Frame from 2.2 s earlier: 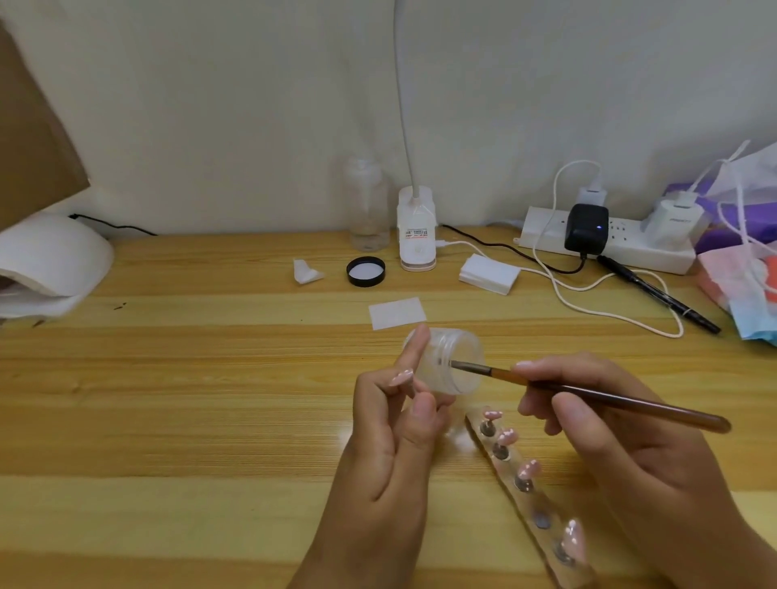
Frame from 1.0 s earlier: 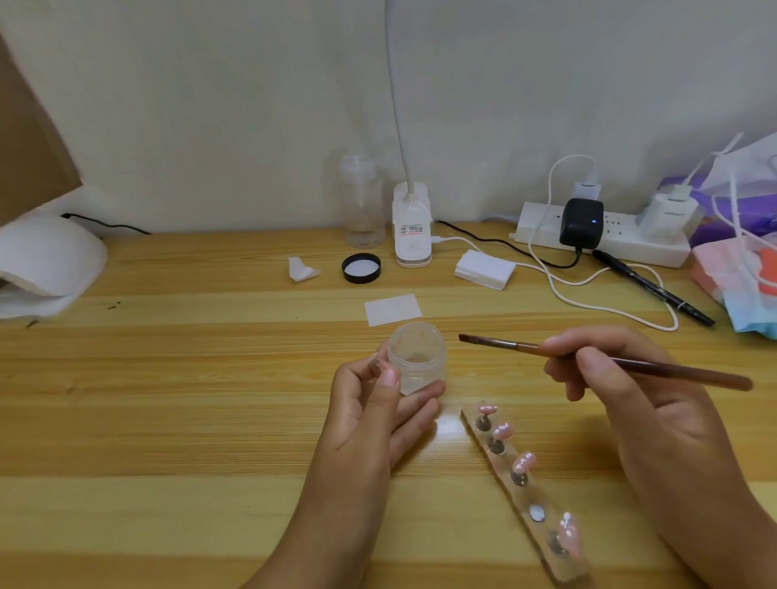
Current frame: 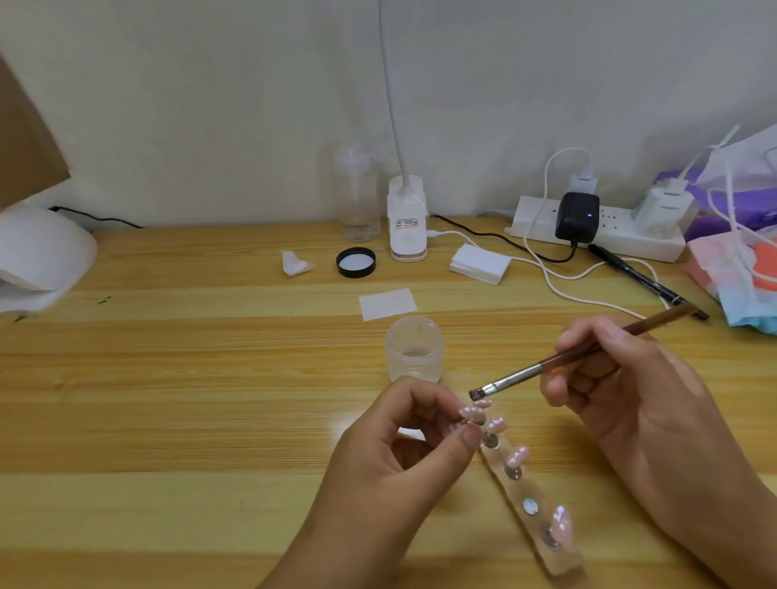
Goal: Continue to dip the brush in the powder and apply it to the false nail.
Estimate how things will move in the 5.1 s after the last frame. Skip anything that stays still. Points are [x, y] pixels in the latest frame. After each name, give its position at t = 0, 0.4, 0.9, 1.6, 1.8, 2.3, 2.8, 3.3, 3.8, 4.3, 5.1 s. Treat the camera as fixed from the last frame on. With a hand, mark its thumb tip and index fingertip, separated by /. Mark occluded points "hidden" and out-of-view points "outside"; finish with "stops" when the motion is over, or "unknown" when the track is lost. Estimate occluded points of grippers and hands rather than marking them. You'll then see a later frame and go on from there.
brown-handled nail brush: [583, 351] [587, 351] [587, 352] [591, 346] [591, 349] [590, 364] [587, 358] [595, 345] [596, 339] [591, 349] [584, 359]
pink false nail on metal stand: [471, 415] [470, 405] [467, 406] [466, 403] [463, 400] [467, 402] [462, 394] [467, 399] [471, 404] [475, 414] [481, 431]
left hand: [488, 443]/[475, 423] [487, 437]/[485, 419] [470, 435]/[472, 425] [465, 421]/[477, 417] [465, 417]/[478, 414] [470, 423]/[475, 423] [475, 426]/[465, 413] [479, 425]/[469, 416] [470, 418]/[479, 411] [470, 427]/[479, 422] [478, 444]/[483, 443]
right hand: [598, 328]/[566, 350] [595, 334]/[571, 352] [584, 337]/[573, 358] [585, 327]/[570, 351] [586, 340]/[567, 351] [578, 357]/[569, 374] [586, 344]/[550, 358] [583, 330]/[542, 336] [579, 352]/[565, 334] [576, 346]/[566, 348] [584, 355]/[567, 360]

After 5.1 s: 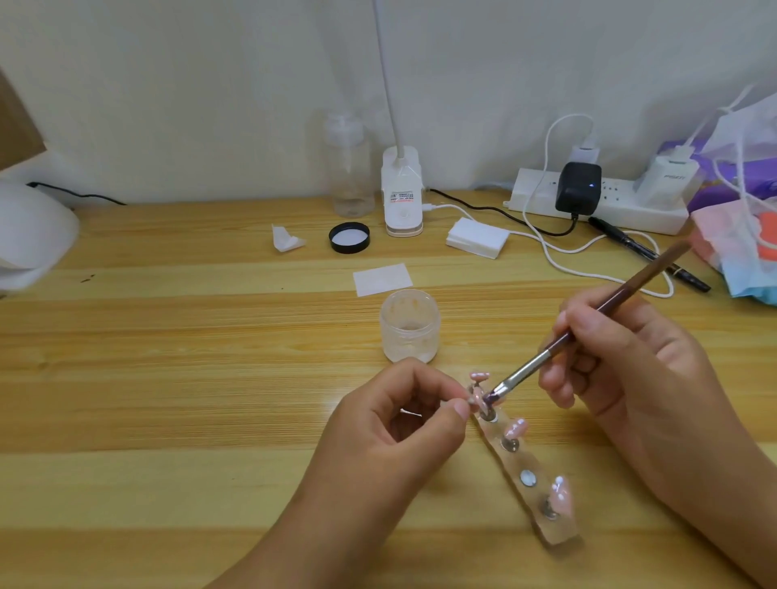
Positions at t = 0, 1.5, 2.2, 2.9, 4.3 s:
brown-handled nail brush: [588, 324] [581, 321] [574, 324] [607, 303] [600, 311]
pink false nail on metal stand: [478, 401] [468, 397] [465, 404] [476, 381] [476, 384]
left hand: [475, 413]/[480, 414] [468, 412]/[475, 419] [465, 415]/[472, 421] [465, 389]/[483, 382] [475, 405]/[482, 400]
right hand: [588, 319]/[569, 327] [587, 313]/[564, 321] [572, 325]/[548, 328] [593, 306]/[568, 307] [571, 313]/[564, 319]

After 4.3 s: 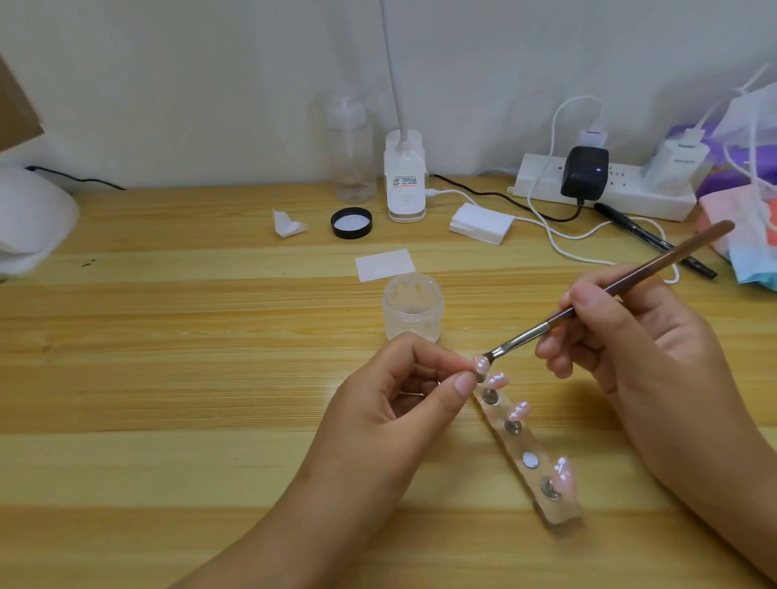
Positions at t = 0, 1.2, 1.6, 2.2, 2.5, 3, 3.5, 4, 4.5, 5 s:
brown-handled nail brush: [607, 293] [620, 281] [620, 285] [620, 283] [619, 281] [623, 279] [632, 281] [618, 285] [596, 296] [555, 326]
small translucent jar: [413, 307] [413, 307] [413, 307] [413, 307] [413, 307] [413, 307] [413, 307] [413, 307] [418, 307] [454, 317]
pink false nail on metal stand: [481, 366] [541, 453] [581, 447] stops
large pink false nail on metal stand: [561, 480] [561, 480] [561, 480] [574, 510] [581, 526] [457, 376] [412, 330] [420, 331] [377, 308] [405, 319]
cardboard nail holder strip: [516, 440] [516, 440] [516, 440] [518, 452] [520, 458] [554, 435] stops
left hand: [479, 387]/[486, 381] [537, 461]/[526, 448] [531, 483]/[524, 491] unknown
right hand: [578, 294]/[570, 301] [603, 269]/[588, 279] [611, 277]/[585, 282] [603, 279]/[590, 282] [604, 279]/[588, 282] [601, 284]/[577, 281] [596, 290]/[567, 281] [612, 278]/[546, 277] [588, 286]/[546, 280] [539, 330]/[489, 329]

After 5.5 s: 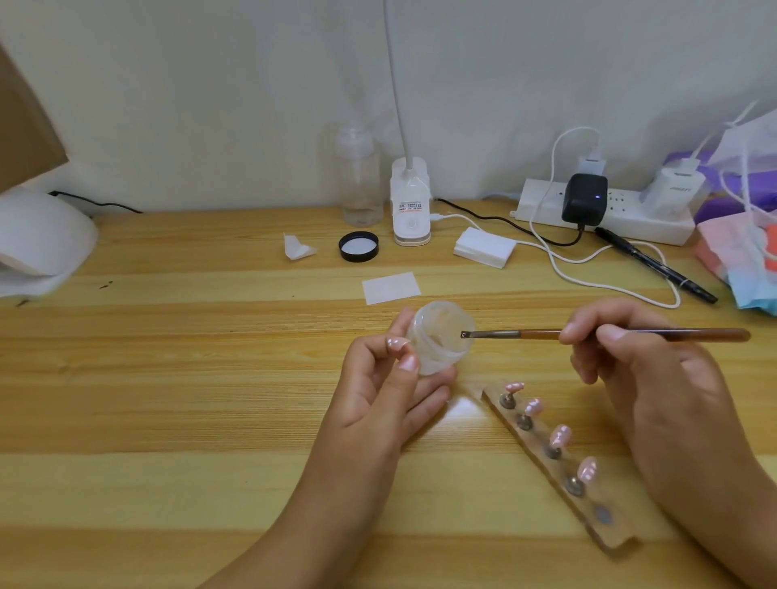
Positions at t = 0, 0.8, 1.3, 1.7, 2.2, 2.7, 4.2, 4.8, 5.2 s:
brown-handled nail brush: [605, 335] [596, 338] [612, 315] [609, 319] [601, 338] [615, 330] [594, 329] [609, 340] [612, 332]
small translucent jar: [439, 336] [424, 334] stops
large pink false nail on metal stand: [398, 345] [385, 340] [391, 345] [474, 382] [475, 383] [476, 383] [491, 390] [490, 398] [491, 400]
left hand: [410, 357]/[423, 360] [399, 344]/[415, 353] [421, 352]/[409, 351] [476, 402]/[484, 389] [475, 408]/[480, 395] [479, 400]/[487, 392] [489, 416]/[492, 402] [485, 419]/[484, 415] [490, 420]/[493, 412]
right hand: [598, 334]/[556, 344] [584, 352]/[554, 328] [610, 310]/[564, 304] [586, 322]/[586, 324] [582, 346]/[579, 346] [591, 338]/[591, 336] [584, 332]/[580, 332] [579, 345]/[577, 347] [595, 335]/[597, 336]

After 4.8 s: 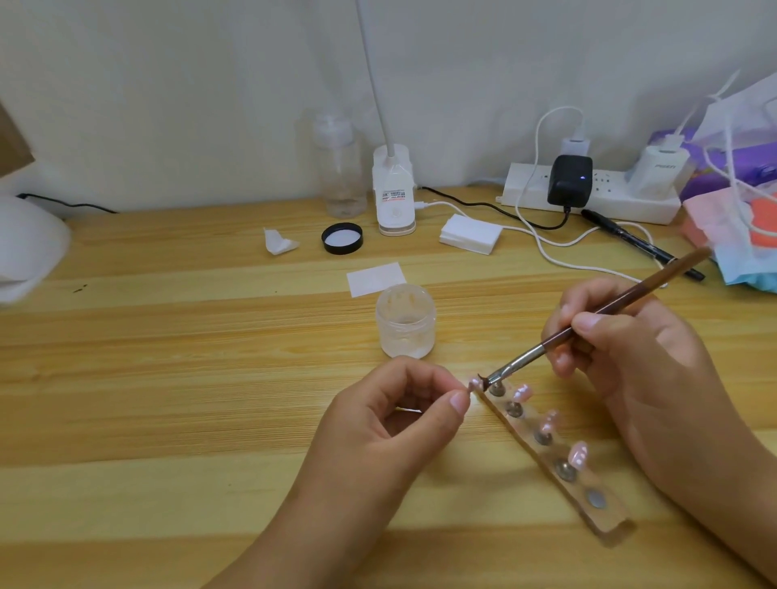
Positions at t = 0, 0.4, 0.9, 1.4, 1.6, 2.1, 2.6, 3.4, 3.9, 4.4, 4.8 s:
brown-handled nail brush: [596, 319] [599, 312] [601, 315] [584, 309] [575, 316] [582, 320] [582, 315] [590, 309] [598, 304] [595, 323] [598, 321]
large pink false nail on metal stand: [476, 385] [477, 387] [475, 387] [485, 395] [483, 396] [482, 402] [486, 402] [474, 382] [471, 376] stops
left hand: [470, 407]/[471, 403] [475, 408]/[480, 400] [482, 412]/[481, 406] [489, 420]/[488, 410] [488, 421]/[488, 417] [488, 420]/[486, 418] [490, 424]/[488, 418] [474, 402]/[481, 404] [473, 393]/[484, 395] [480, 395]/[480, 396] [467, 398]/[482, 395]
right hand: [566, 326]/[564, 329] [582, 316]/[583, 316] [573, 326]/[560, 323] [608, 301]/[570, 298] [573, 310]/[553, 311] [550, 304]/[560, 322] [562, 302]/[561, 321] [569, 297]/[570, 313] [573, 305]/[556, 310] [579, 331]/[566, 337] [574, 324]/[561, 331]

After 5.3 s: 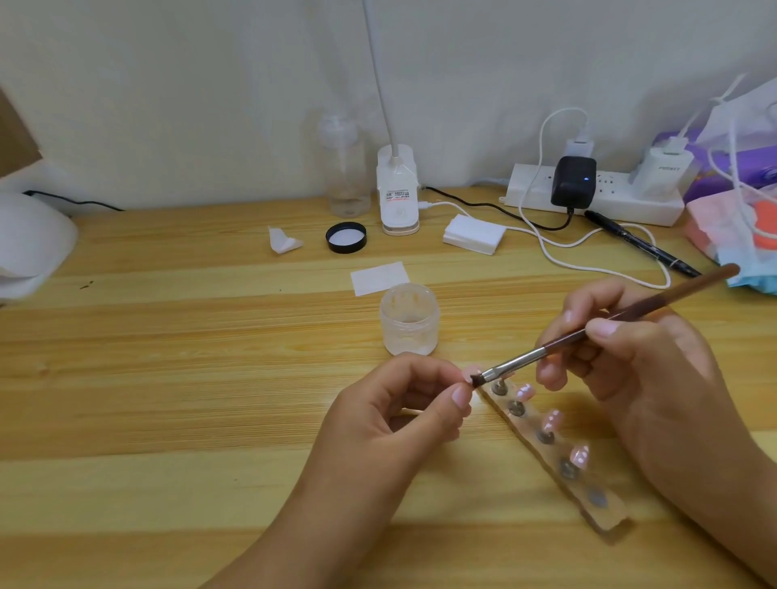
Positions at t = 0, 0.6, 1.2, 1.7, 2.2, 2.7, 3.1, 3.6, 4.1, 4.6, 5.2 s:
brown-handled nail brush: [605, 325] [610, 322] [584, 314] [567, 322] [612, 277] [625, 293] [617, 296] [630, 302] [647, 290] [648, 285] [594, 324]
small translucent jar: [409, 319] [409, 319] [409, 319] [409, 319] [409, 319] [409, 319] [409, 319] [409, 319] [409, 319] [409, 319] [457, 319]
large pink false nail on metal stand: [470, 379] [479, 382] [476, 377] [502, 409] [607, 507] [607, 498] stops
small pink false nail on metal stand: [501, 384] [501, 384] [501, 384] [501, 384] [501, 384] [501, 384] [501, 384] [503, 371] [470, 337] [366, 321] [405, 328]
left hand: [475, 399]/[477, 394] [478, 399]/[481, 396] [474, 400]/[484, 383] [502, 425]/[507, 425] [575, 511]/[586, 515] [416, 356]/[389, 301] [496, 411]/[489, 380] [513, 379]/[507, 382] [491, 370]/[484, 340] [373, 324]/[380, 309] [421, 345]/[430, 330]
right hand: [583, 328]/[571, 334] [596, 329]/[586, 334] [537, 341]/[525, 290] [601, 335]/[538, 317] [637, 276]/[605, 230] [627, 283]/[572, 270] [617, 284]/[561, 278] [636, 285]/[563, 284] [615, 294]/[596, 262] [631, 294]/[596, 269] [571, 327]/[526, 315]

